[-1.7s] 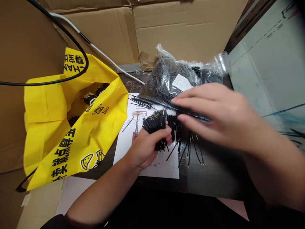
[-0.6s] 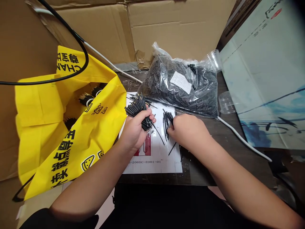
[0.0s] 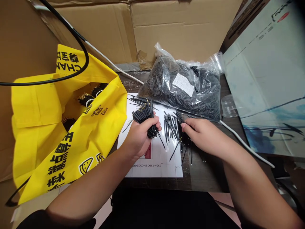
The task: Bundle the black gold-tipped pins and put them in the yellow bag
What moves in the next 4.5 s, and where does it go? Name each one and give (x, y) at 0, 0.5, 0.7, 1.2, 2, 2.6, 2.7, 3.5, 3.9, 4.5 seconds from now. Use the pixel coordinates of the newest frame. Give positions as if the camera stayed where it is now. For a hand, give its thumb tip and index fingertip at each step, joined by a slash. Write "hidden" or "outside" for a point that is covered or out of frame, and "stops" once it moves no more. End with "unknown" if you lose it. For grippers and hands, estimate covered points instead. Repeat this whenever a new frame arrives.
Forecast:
bundle of black gold-tipped pins: (147, 119) (156, 125) (155, 124) (157, 124) (158, 127) (158, 129) (158, 129) (157, 128) (159, 129) (151, 123)
left hand: (161, 117)/(157, 115) (168, 120)/(168, 124) (167, 118)/(169, 117) (170, 120)/(171, 125) (171, 134)/(170, 134) (173, 135)/(171, 134) (173, 134)/(170, 134) (169, 136)/(171, 129) (172, 137)/(171, 138) (166, 126)/(162, 125)
right hand: (182, 124)/(187, 135) (170, 126)/(173, 138) (169, 126)/(173, 137) (164, 133)/(168, 137) (169, 124)/(170, 126) (170, 120)/(159, 111) (169, 119)/(159, 115) (178, 117)/(166, 111) (182, 120)/(166, 113) (189, 110)/(176, 104)

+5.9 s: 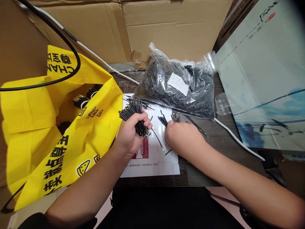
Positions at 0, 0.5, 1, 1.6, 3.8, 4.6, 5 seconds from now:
bundle of black gold-tipped pins: (135, 116) (134, 116) (135, 118) (146, 123) (145, 123) (142, 118) (140, 115)
left hand: (147, 116)/(144, 112) (146, 115)/(144, 111) (147, 116)/(143, 114) (158, 118)/(159, 115) (155, 124)/(152, 126) unknown
right hand: (175, 134)/(173, 132) (175, 137)/(173, 137) (177, 127)/(178, 128) (160, 127)/(163, 132) (138, 174)/(139, 130) (157, 137)/(156, 108) (181, 128)/(184, 128)

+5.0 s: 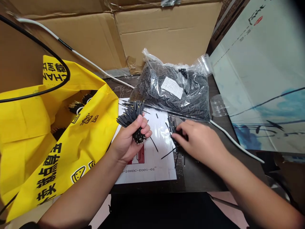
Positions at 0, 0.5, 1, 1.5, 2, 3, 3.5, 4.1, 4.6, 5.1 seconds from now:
bundle of black gold-tipped pins: (133, 120) (134, 120) (135, 121) (146, 128) (134, 122) (134, 120) (135, 121) (154, 133) (141, 124) (134, 119)
left hand: (144, 116)/(144, 117) (145, 116)/(144, 117) (148, 117)/(146, 118) (157, 126)/(156, 128) (147, 120)/(147, 119) (147, 117)/(145, 118) (148, 117)/(146, 119) (167, 134)/(167, 137) (155, 123)/(154, 127) (145, 116)/(144, 117)
right hand: (177, 132)/(181, 132) (176, 136)/(178, 140) (177, 135)/(176, 138) (155, 136)/(157, 141) (177, 126)/(178, 127) (177, 131)/(178, 133) (177, 131)/(177, 135) (170, 119)/(170, 123) (175, 120)/(175, 122) (177, 130)/(176, 132)

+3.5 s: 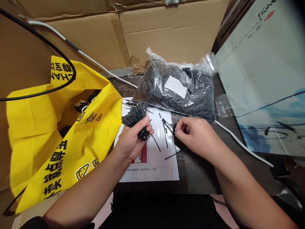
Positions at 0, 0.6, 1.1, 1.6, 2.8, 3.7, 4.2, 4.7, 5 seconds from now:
bundle of black gold-tipped pins: (137, 120) (156, 132) (144, 123) (136, 118) (139, 121) (143, 127) (134, 120) stops
left hand: (150, 116)/(149, 118) (170, 133)/(170, 137) (158, 122)/(156, 127) (148, 115)/(146, 116) (154, 119)/(150, 120) (157, 124)/(156, 128) (148, 117)/(145, 118) stops
right hand: (180, 131)/(180, 134) (173, 118)/(173, 123) (178, 120)/(178, 122) (179, 129)/(179, 132) (181, 132)/(179, 135) (165, 131)/(166, 131) (179, 138)/(180, 142) (178, 134)/(179, 137) (180, 136)/(180, 140)

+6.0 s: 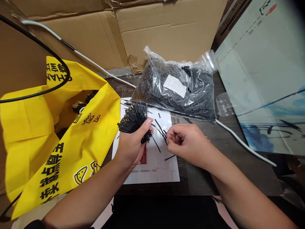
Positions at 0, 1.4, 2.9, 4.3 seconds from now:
right hand: (171, 142)/(171, 145) (171, 140)/(172, 143) (172, 144)/(173, 144) (169, 131)/(162, 125)

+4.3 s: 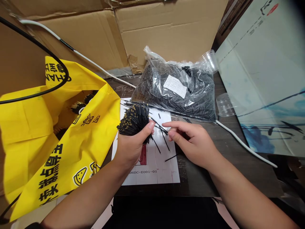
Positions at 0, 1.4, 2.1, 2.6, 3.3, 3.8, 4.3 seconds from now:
bundle of black gold-tipped pins: (136, 123) (137, 122) (138, 121) (139, 122) (146, 127) (141, 126) (133, 121)
left hand: (153, 123)/(150, 121) (155, 126)/(151, 122) (155, 126)/(152, 123) (157, 127)/(152, 123) (160, 128)/(158, 122) (156, 123)/(157, 125) (147, 117)/(147, 119)
right hand: (170, 132)/(162, 126) (172, 133)/(164, 131) (172, 133)/(162, 132) (174, 133)/(159, 128) (165, 129)/(163, 120) (159, 131)/(153, 129) (155, 141)/(157, 132)

